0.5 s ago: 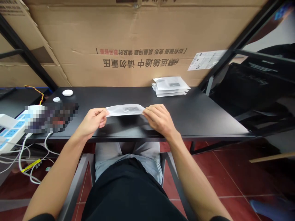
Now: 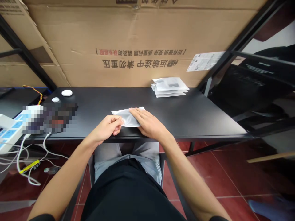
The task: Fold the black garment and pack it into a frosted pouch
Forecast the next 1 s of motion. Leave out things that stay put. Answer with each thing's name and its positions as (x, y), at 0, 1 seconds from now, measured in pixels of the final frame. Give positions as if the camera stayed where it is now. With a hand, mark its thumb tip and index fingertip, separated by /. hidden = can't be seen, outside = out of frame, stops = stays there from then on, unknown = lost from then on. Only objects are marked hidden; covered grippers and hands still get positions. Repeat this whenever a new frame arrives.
frosted white pouch: (130, 117) (169, 82)
left hand: (126, 122)/(118, 127) (116, 116)/(116, 107)
right hand: (138, 124)/(129, 109) (163, 89)/(168, 77)

